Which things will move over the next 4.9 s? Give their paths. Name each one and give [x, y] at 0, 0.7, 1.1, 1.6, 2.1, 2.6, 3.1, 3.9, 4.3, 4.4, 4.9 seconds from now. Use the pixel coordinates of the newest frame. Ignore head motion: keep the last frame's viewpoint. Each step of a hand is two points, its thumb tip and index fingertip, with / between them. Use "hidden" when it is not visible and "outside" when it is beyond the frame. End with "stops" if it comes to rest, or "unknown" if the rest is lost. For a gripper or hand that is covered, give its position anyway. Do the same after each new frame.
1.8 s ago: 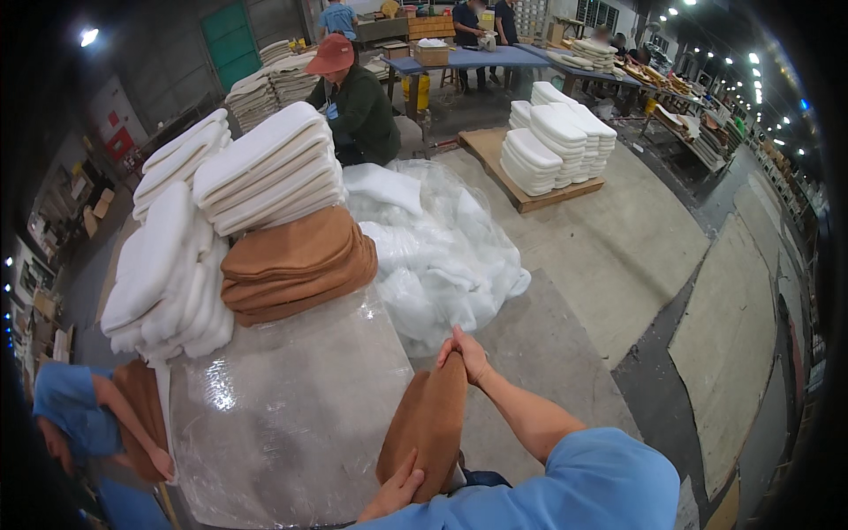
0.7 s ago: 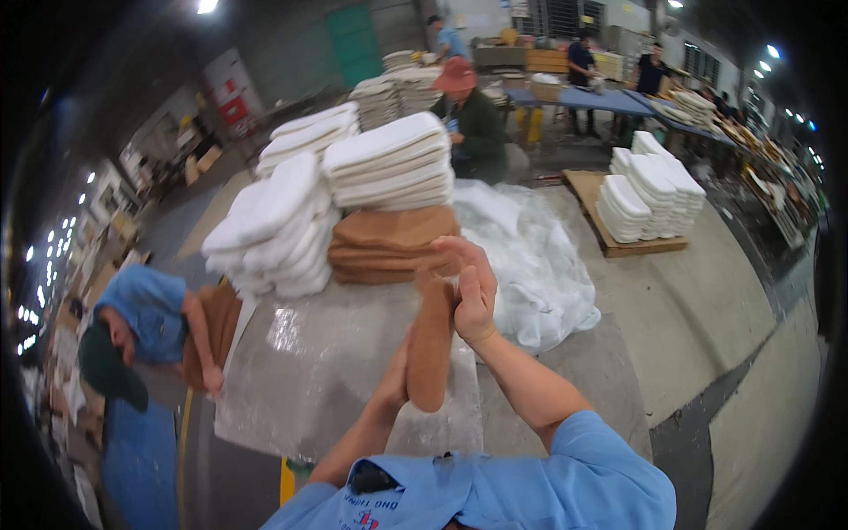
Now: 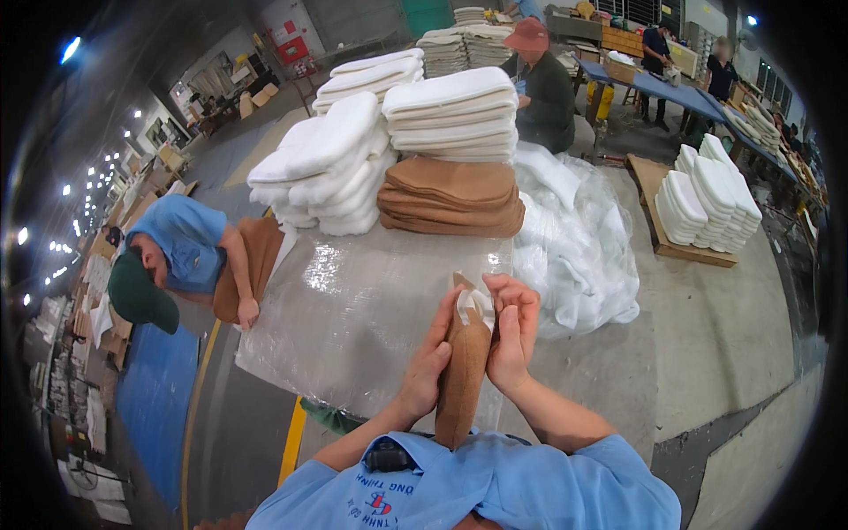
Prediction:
brown padded chair back cushion: [464, 360] [440, 397] [454, 395] [444, 383] [440, 363] [433, 359] [374, 375] [409, 347] [409, 345] [409, 346] [417, 338]
left hand: [447, 342]/[452, 292] [431, 383]/[435, 371] [460, 384]/[458, 375] [440, 399]/[426, 377] [443, 390]/[429, 378] [424, 373]/[410, 338] [325, 397]/[308, 362] [369, 273]/[379, 264] [389, 272]/[392, 262] [389, 269]/[391, 260] [394, 269]/[398, 266]
right hand: [510, 308]/[500, 291] [451, 374]/[457, 372] [459, 382]/[479, 381] [444, 396]/[467, 385] [445, 371]/[459, 379] [449, 341]/[455, 359] [430, 365]/[405, 319] [415, 323]/[419, 332] [396, 268]/[404, 281] [396, 265]/[403, 279] [392, 274]/[399, 278]

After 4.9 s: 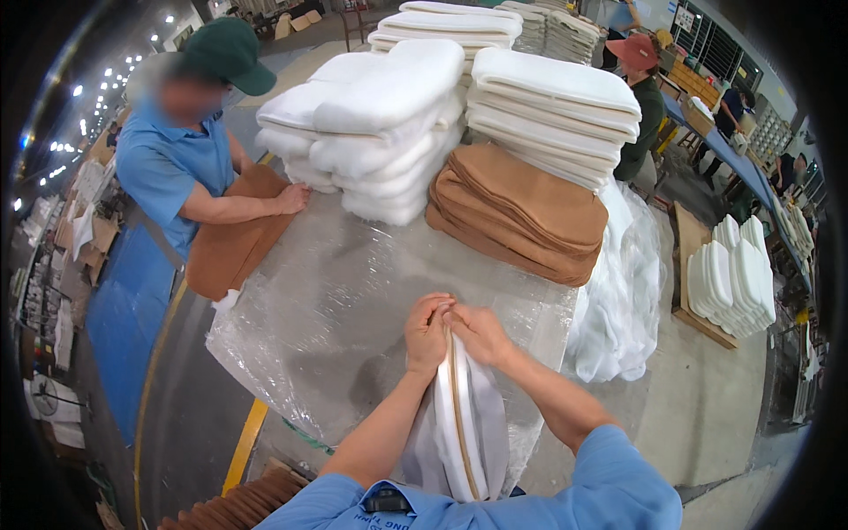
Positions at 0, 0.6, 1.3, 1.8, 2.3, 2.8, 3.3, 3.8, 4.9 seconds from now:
brown padded chair back cushion: [457, 408] [436, 406] [394, 403] [394, 396] [446, 410] [444, 416] [446, 414] [443, 420] [478, 394]
left hand: [444, 306]/[450, 302] [398, 312]/[405, 307] [370, 504]/[370, 476] [358, 500]/[347, 472] [314, 408]/[328, 395] [388, 289]/[418, 306] [388, 296]/[399, 277] [409, 346]/[406, 331] [464, 340]/[444, 302]
right hand: [445, 318]/[449, 321] [423, 281]/[407, 292] [419, 269]/[411, 277] [446, 265]/[443, 272] [561, 395]/[544, 388] [506, 377]/[498, 388] [410, 275]/[393, 271] [420, 338]/[401, 316] [483, 278]/[474, 271]

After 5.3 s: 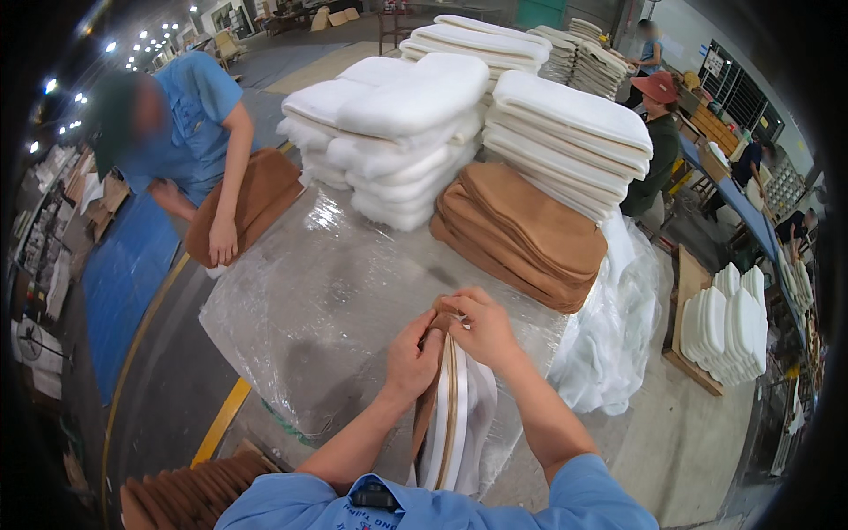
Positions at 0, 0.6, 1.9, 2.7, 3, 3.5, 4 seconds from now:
brown padded chair back cushion: [449, 404] [444, 400] [457, 396] [489, 417] [476, 430] [442, 437] [443, 409]
left hand: [438, 341]/[429, 308] [436, 323]/[436, 312] [467, 338]/[473, 327] [400, 451]/[402, 454] [392, 460]/[381, 438] [377, 477]/[365, 449] [383, 454]/[365, 424]
right hand: [455, 320]/[446, 300] [448, 313]/[447, 311] [472, 253]/[436, 248] [564, 360]/[536, 354] [571, 391]/[554, 368] [574, 378]/[539, 389] [549, 365]/[531, 357]

